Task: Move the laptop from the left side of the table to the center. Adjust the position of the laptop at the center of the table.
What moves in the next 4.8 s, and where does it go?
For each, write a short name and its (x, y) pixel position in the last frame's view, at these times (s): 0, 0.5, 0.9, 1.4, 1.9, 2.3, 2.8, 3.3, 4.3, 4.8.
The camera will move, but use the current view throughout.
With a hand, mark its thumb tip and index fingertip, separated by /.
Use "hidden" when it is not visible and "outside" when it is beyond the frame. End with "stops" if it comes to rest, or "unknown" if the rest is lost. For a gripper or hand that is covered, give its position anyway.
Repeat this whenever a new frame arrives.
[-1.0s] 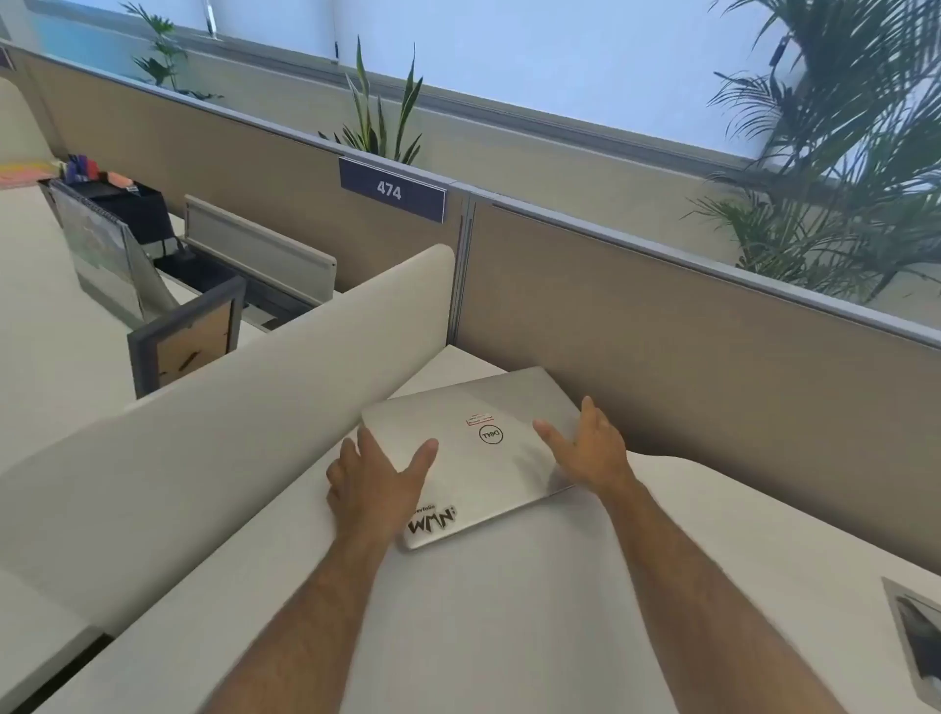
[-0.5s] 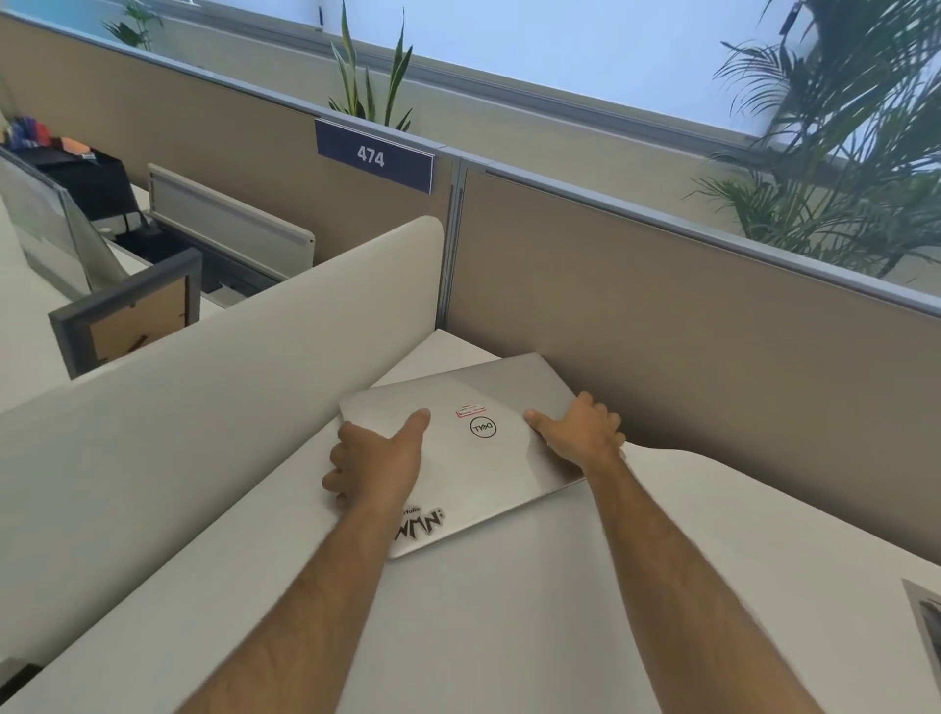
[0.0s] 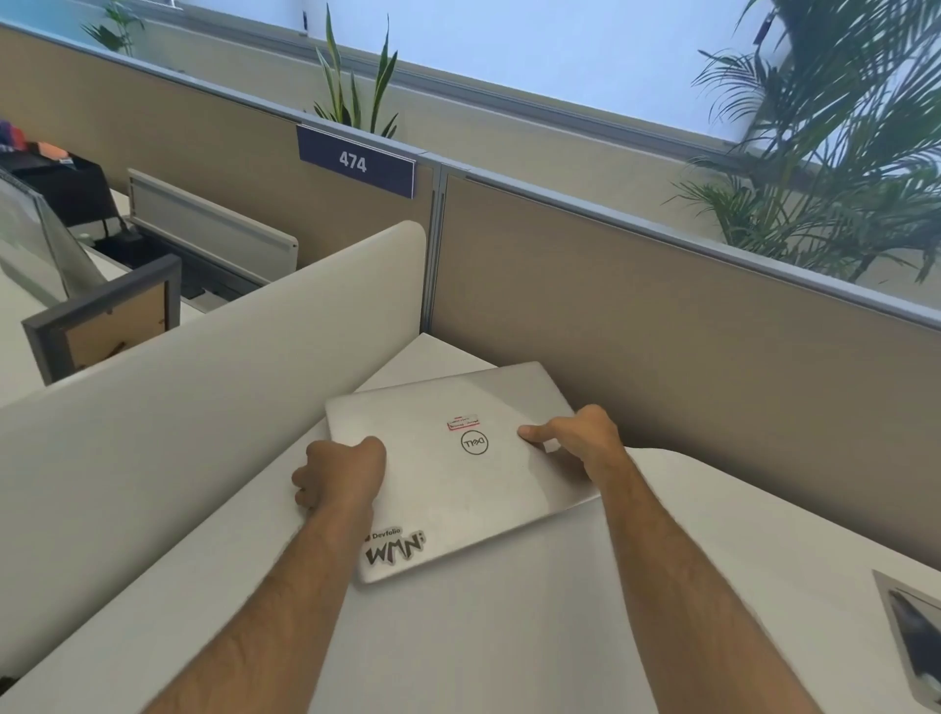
silver Dell laptop: (459, 461) (491, 508) (585, 607) outside outside outside outside outside outside outside
left hand: (368, 454)/(342, 457) (392, 494)/(347, 489) (463, 577)/(407, 564) outside outside outside outside outside outside outside
right hand: (520, 435)/(563, 434) (562, 478)/(592, 477) (670, 567)/(700, 549) outside outside outside outside outside outside outside

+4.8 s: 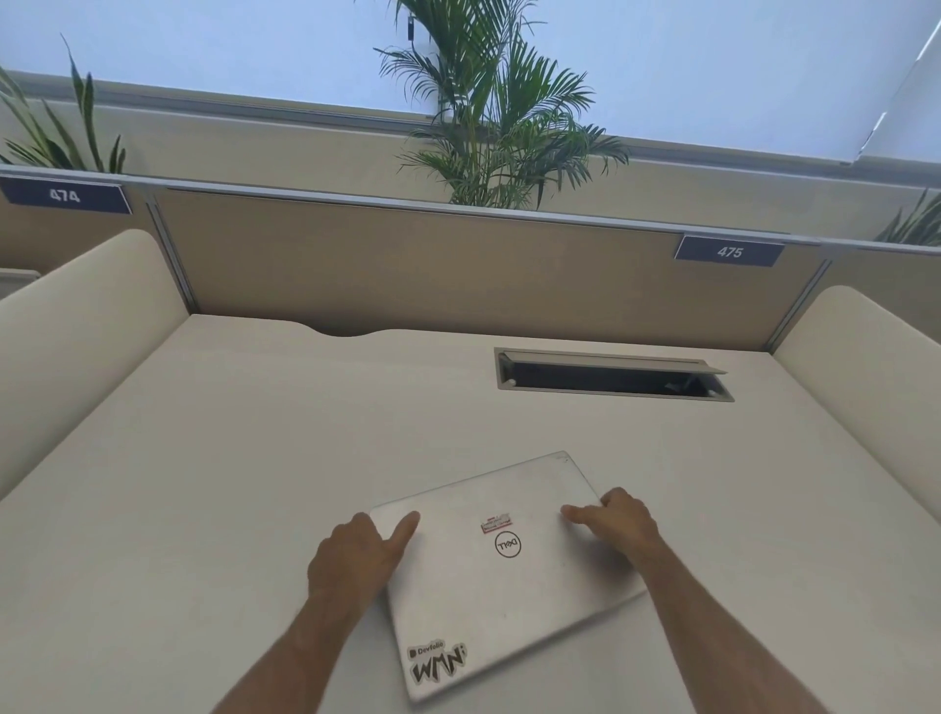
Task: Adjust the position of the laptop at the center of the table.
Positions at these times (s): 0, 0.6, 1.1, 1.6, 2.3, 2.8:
silver Dell laptop: (501, 562) (496, 541) (488, 522) (485, 498) (484, 468) (484, 469)
left hand: (413, 515)/(369, 542) (416, 487)/(381, 521) (414, 511)/(394, 508) (415, 500)/(394, 488) (422, 460)/(401, 454) (420, 466)/(398, 458)
right hand: (564, 508)/(598, 513) (568, 528)/(601, 517) (561, 532)/(601, 524) (548, 506)/(584, 505) (543, 477)/(577, 479) (546, 475)/(582, 476)

